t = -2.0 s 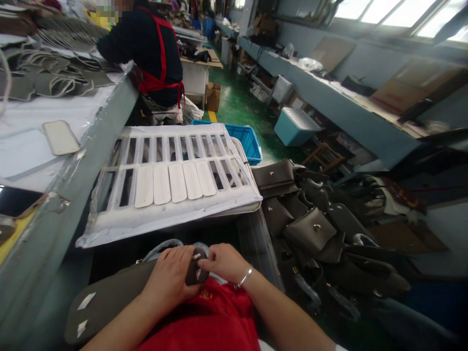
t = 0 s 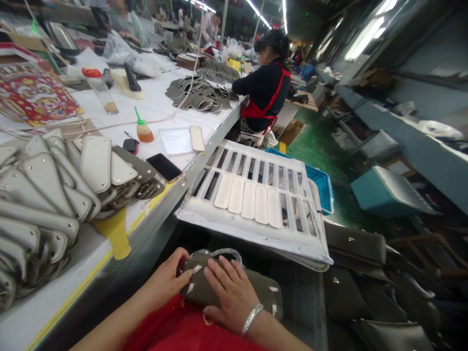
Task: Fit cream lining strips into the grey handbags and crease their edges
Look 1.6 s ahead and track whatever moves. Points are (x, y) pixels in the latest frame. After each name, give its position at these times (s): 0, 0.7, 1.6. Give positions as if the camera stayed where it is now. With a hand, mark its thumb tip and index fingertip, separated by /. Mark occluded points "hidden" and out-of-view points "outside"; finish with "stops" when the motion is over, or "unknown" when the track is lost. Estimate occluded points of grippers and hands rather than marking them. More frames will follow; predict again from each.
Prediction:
left hand: (190, 267)/(189, 263) (205, 304)/(217, 263) (225, 302)/(232, 270)
right hand: (201, 310)/(202, 267) (231, 316)/(237, 268) (228, 290)/(234, 261)

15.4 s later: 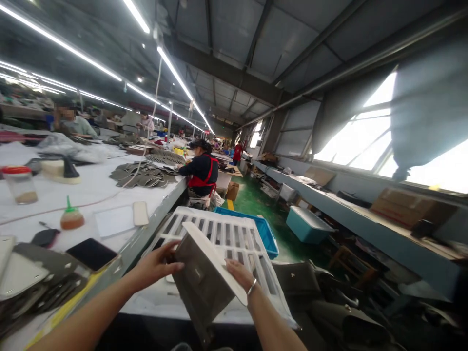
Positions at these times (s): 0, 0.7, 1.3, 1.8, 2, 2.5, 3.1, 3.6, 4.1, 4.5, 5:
cream lining strip: (216, 261) (175, 293) (155, 301) (167, 309) (174, 311) (180, 321) (189, 317) (172, 349) outside outside outside
grey divider panel: (200, 290) (172, 347) (158, 348) outside outside outside outside outside outside hidden hidden
left hand: (180, 263)/(183, 243) (145, 333)/(154, 317) (133, 337)/(140, 312) (147, 349)/(150, 325) (150, 349)/(154, 323) outside outside outside outside outside outside
right hand: (224, 263)/(220, 271) (194, 334)/(196, 283) (191, 326)/(185, 286) (199, 337)/(193, 298) (200, 335)/(197, 297) (206, 350)/(205, 306) outside/(205, 312) outside/(201, 312) outside/(201, 318) outside/(187, 337) outside

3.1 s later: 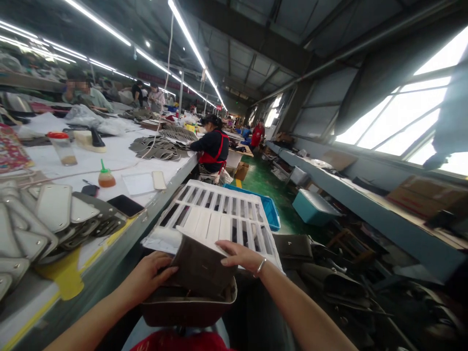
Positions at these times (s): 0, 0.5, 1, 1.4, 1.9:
grey open-bottomed handbag shell: (189, 305) (181, 299) (183, 291) (179, 288) (175, 291)
cream lining strip: (203, 243) (192, 260) (190, 266) (183, 272) (180, 287)
grey divider panel: (199, 269) (187, 285) (190, 289) hidden hidden
left hand: (178, 268)/(177, 273) (155, 289)/(157, 288) (156, 283)/(153, 284) (144, 270)/(147, 266) (155, 278)/(155, 264)
right hand: (222, 265)/(215, 244) (215, 278)/(212, 242) (216, 276)/(213, 244) (209, 286)/(202, 255) (207, 309)/(194, 272)

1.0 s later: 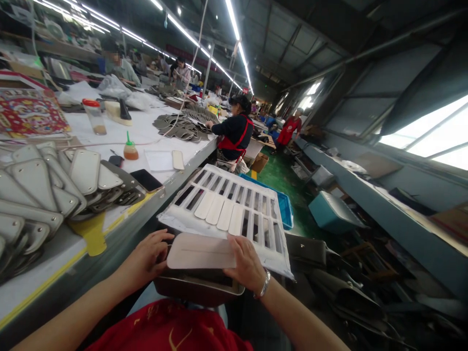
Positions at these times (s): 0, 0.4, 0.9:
grey open-bottomed handbag shell: (199, 283) (195, 278) (189, 278)
cream lining strip: (203, 253) (196, 256) (191, 270)
left hand: (169, 262)/(167, 262) (159, 247)/(162, 244) (168, 256)/(169, 242)
right hand: (227, 267)/(229, 236) (219, 275)/(216, 244) (215, 296)/(206, 259)

